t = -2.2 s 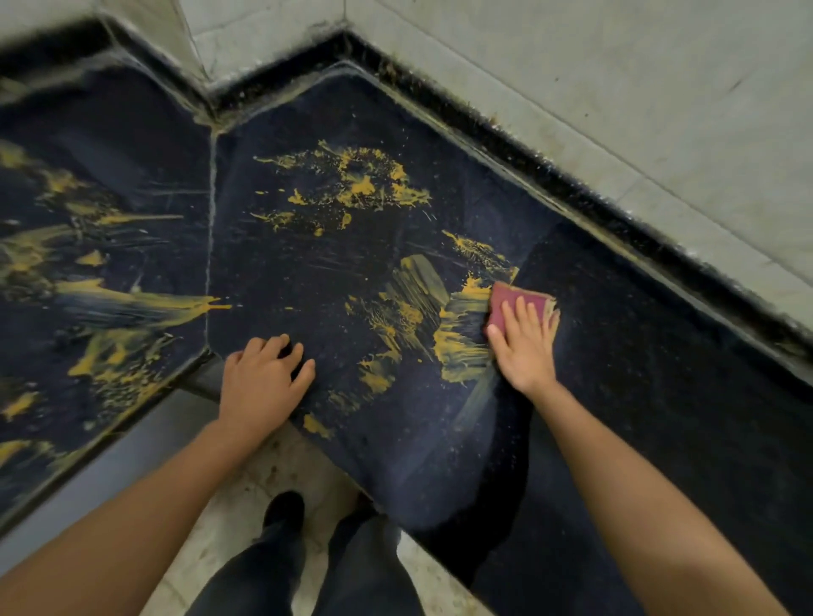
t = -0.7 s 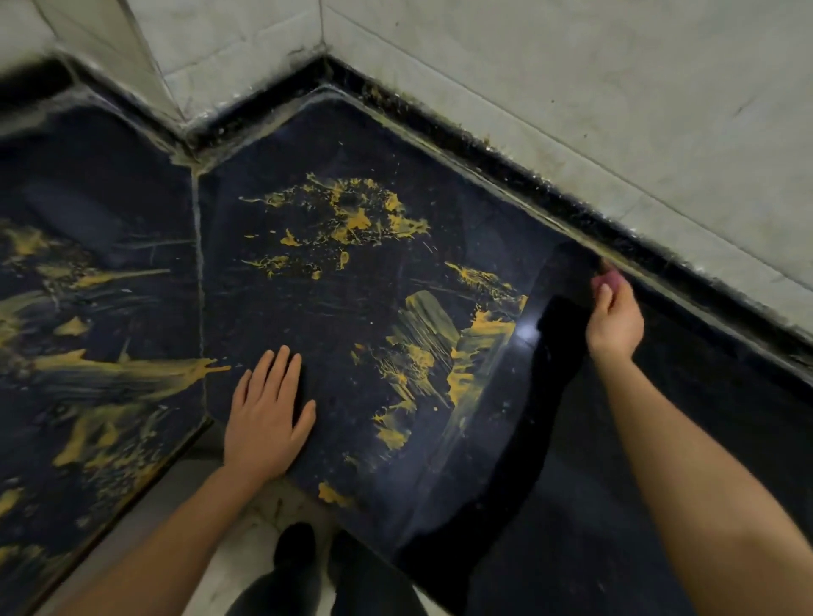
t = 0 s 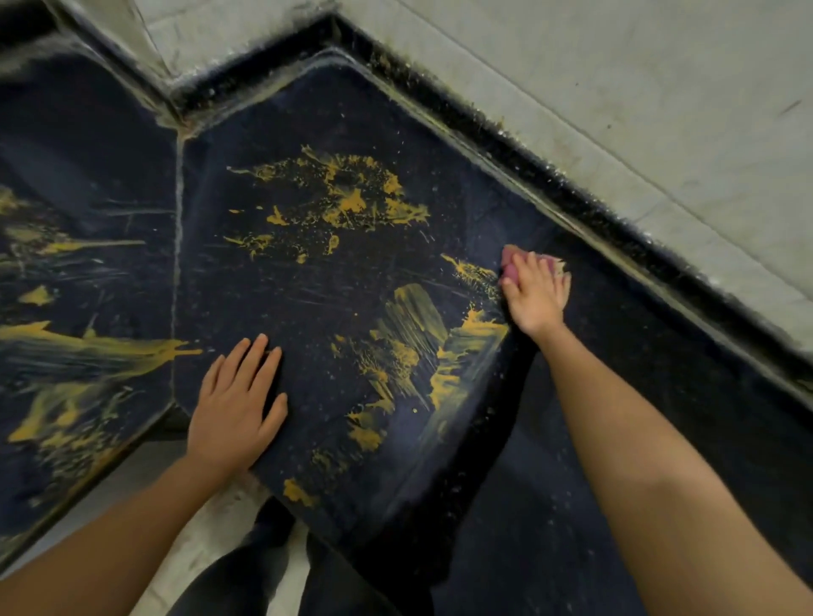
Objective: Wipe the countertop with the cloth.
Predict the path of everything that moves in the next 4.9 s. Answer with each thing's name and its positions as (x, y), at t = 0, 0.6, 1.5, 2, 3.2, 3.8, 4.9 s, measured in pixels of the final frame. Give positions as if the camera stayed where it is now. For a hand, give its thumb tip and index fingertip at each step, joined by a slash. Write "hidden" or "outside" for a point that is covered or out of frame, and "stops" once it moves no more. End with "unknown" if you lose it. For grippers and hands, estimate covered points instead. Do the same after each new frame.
pink cleaning cloth: (528, 267) (390, 496) (433, 486) (520, 356) (485, 285) (378, 438) (427, 354)
left hand: (285, 387)/(271, 354) (291, 389)/(277, 344) (295, 388)/(279, 337) (289, 398)/(272, 371) (292, 378)/(270, 358) (292, 393)/(273, 364) (293, 393)/(275, 357)
right hand: (506, 277)/(522, 249) (356, 508)/(363, 482) (458, 428)/(419, 438) (522, 352)/(518, 347) (471, 296)/(487, 277) (382, 440)/(390, 444) (394, 367)/(408, 321)

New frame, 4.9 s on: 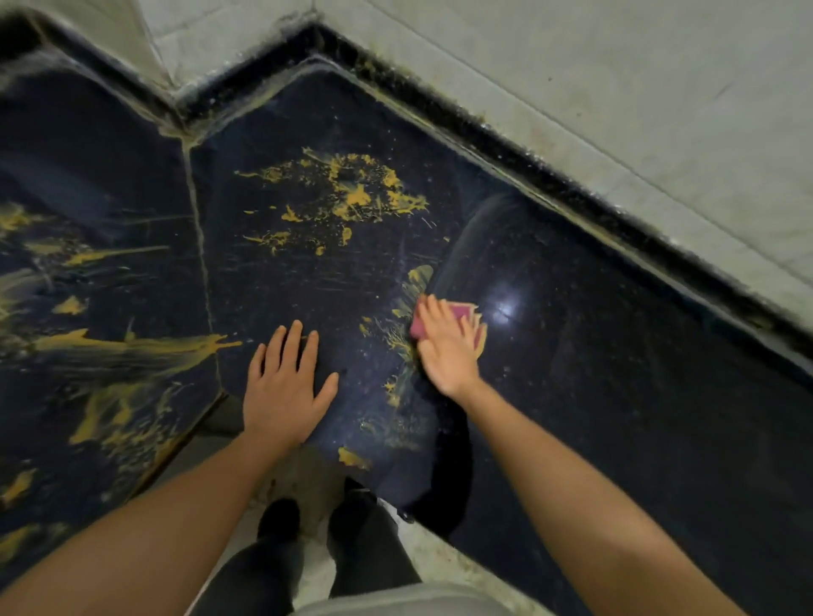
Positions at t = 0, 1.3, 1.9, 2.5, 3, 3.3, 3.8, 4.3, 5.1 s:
pink cleaning cloth: (447, 324) (526, 257) (502, 211) (481, 193) (421, 320) (373, 434) (501, 298) (477, 173) (358, 354)
left hand: (333, 371)/(305, 344) (313, 364)/(307, 346) (318, 374)/(300, 363) (323, 353)/(299, 357) (325, 362)/(312, 322) (325, 370)/(316, 324) (319, 340)/(317, 320) (312, 323)/(306, 324) (297, 322)/(309, 289)
right hand: (422, 337)/(424, 299) (533, 263)/(536, 237) (504, 214)/(520, 206) (482, 202)/(483, 187) (420, 337)/(417, 318) (373, 475)/(370, 459) (497, 316)/(520, 291) (470, 182)/(483, 168) (371, 387)/(361, 360)

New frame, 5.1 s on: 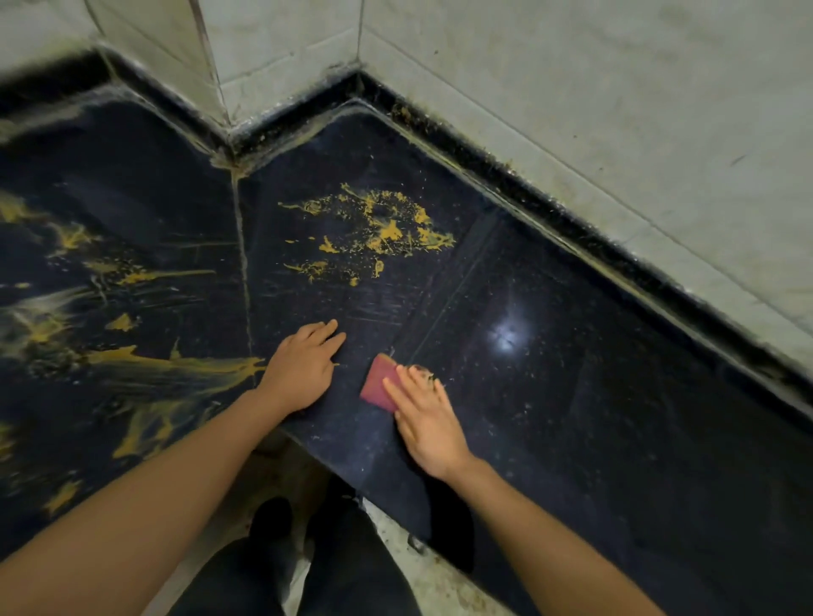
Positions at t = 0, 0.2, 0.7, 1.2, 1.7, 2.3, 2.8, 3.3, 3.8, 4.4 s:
pink cleaning cloth: (386, 384) (351, 449) (387, 433) (394, 435) (400, 411) (401, 432) (429, 426) (497, 299) (476, 218) (426, 275)
left hand: (331, 349)/(343, 318) (328, 354)/(342, 320) (355, 411)/(363, 406) (377, 409)/(382, 385) (384, 413)/(356, 418) (376, 395)/(379, 386) (338, 383)/(342, 366) (332, 353)/(328, 352) (326, 331)/(321, 332) (290, 313)/(283, 296)
right hand: (398, 417)/(388, 389) (360, 492)/(346, 456) (402, 421)/(398, 412) (396, 424)/(397, 422) (415, 415)/(415, 402) (448, 403)/(436, 416) (387, 448)/(424, 397) (464, 296)/(493, 277) (469, 205)/(494, 193) (407, 277)/(423, 253)

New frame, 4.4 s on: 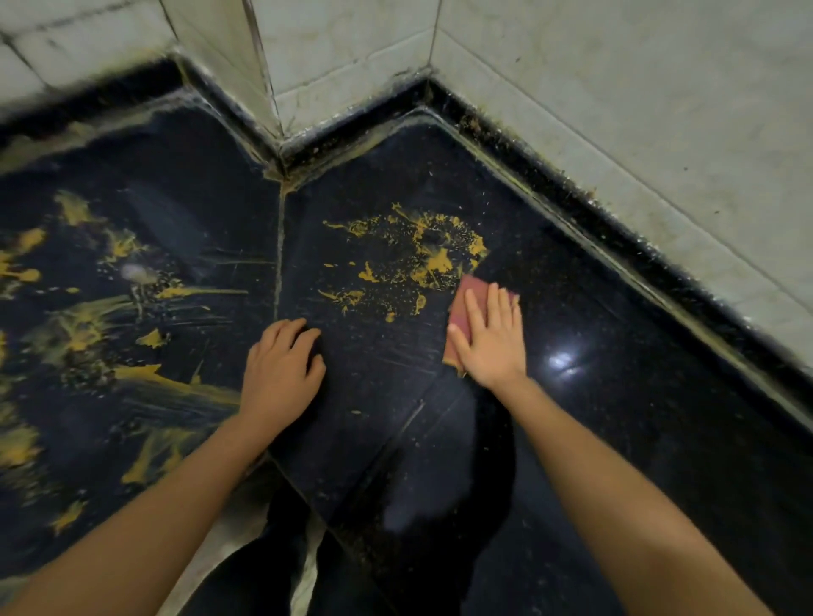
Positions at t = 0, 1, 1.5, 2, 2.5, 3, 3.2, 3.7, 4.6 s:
pink cleaning cloth: (473, 318) (353, 486) (461, 403) (553, 271) (511, 228) (511, 213) (504, 226) (405, 385) (481, 264)
left hand: (316, 348)/(312, 326) (310, 372)/(318, 340) (309, 357)/(314, 325) (300, 332)/(298, 297) (305, 365)/(296, 343) (322, 337)/(311, 297) (323, 341)/(309, 298) (324, 358)/(313, 305) (319, 362)/(314, 305)
right hand: (450, 319)/(473, 290) (339, 502)/(360, 480) (486, 391)/(475, 407) (517, 270)/(554, 260) (484, 243)/(503, 224) (497, 207)/(516, 190) (486, 227)/(501, 206) (380, 402)/(391, 373) (477, 276)/(496, 257)

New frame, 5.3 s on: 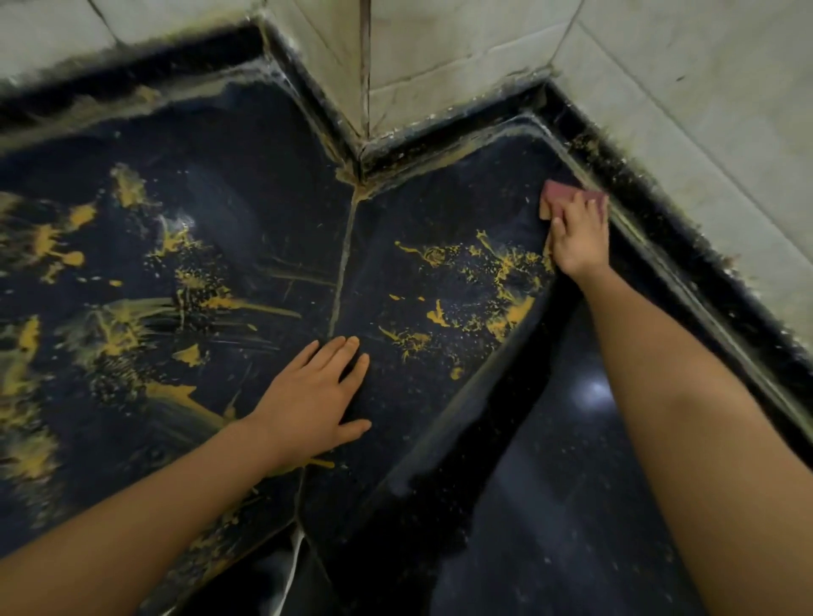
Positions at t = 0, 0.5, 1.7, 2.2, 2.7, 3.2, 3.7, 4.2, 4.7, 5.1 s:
pink cleaning cloth: (570, 211) (480, 359) (522, 400) (520, 219) (494, 208) (403, 379) (347, 510) (323, 546) (328, 554) (481, 302)
left hand: (376, 413)/(373, 340) (371, 412)/(374, 345) (352, 382)/(370, 342) (282, 282)/(271, 237) (327, 259)/(320, 219) (324, 302)/(320, 255) (224, 441)/(212, 381) (141, 532)/(126, 480) (112, 478)/(101, 437) (125, 458)/(118, 433)
right hand: (556, 214)/(560, 206) (471, 373)/(462, 350) (538, 393)/(540, 367) (511, 224)/(529, 202) (476, 214)/(484, 187) (386, 407)/(393, 381) (317, 543)/(328, 498) (299, 563)/(319, 535) (342, 545)/(341, 509) (467, 303)/(493, 280)

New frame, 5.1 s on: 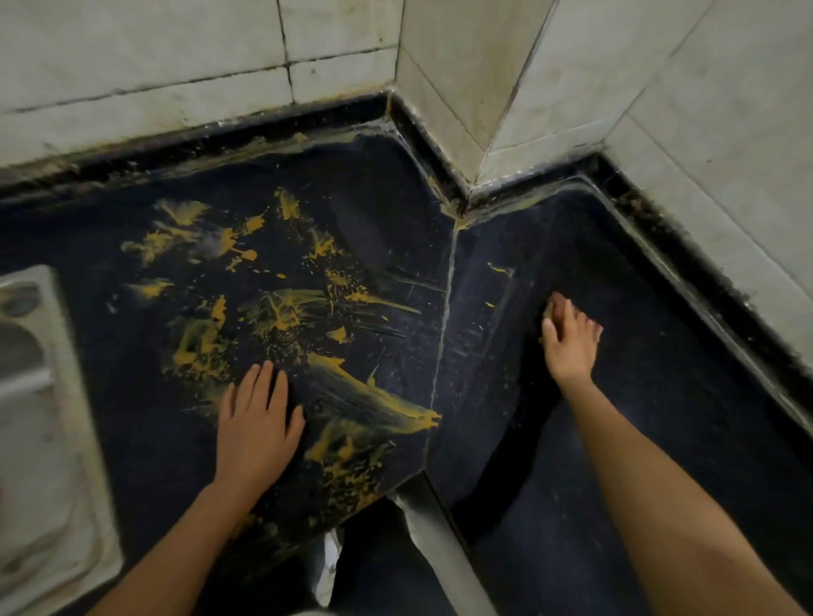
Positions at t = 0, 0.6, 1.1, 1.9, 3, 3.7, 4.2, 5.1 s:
pink cleaning cloth: (560, 314) (536, 216) (469, 302) (446, 477) (521, 245) (453, 306) (430, 445) (436, 278)
left hand: (297, 408)/(275, 394) (301, 400)/(266, 392) (300, 388)/(275, 360) (307, 394)/(275, 368) (312, 386)/(279, 357) (318, 393)/(276, 363) (314, 396)/(275, 374) (299, 392)/(278, 358)
right hand: (552, 313)/(567, 298) (519, 223)/(522, 205) (453, 315)/(450, 293) (430, 515)/(420, 479) (525, 250)/(528, 235) (446, 315)/(434, 298) (423, 473)/(406, 448) (447, 274)/(444, 250)

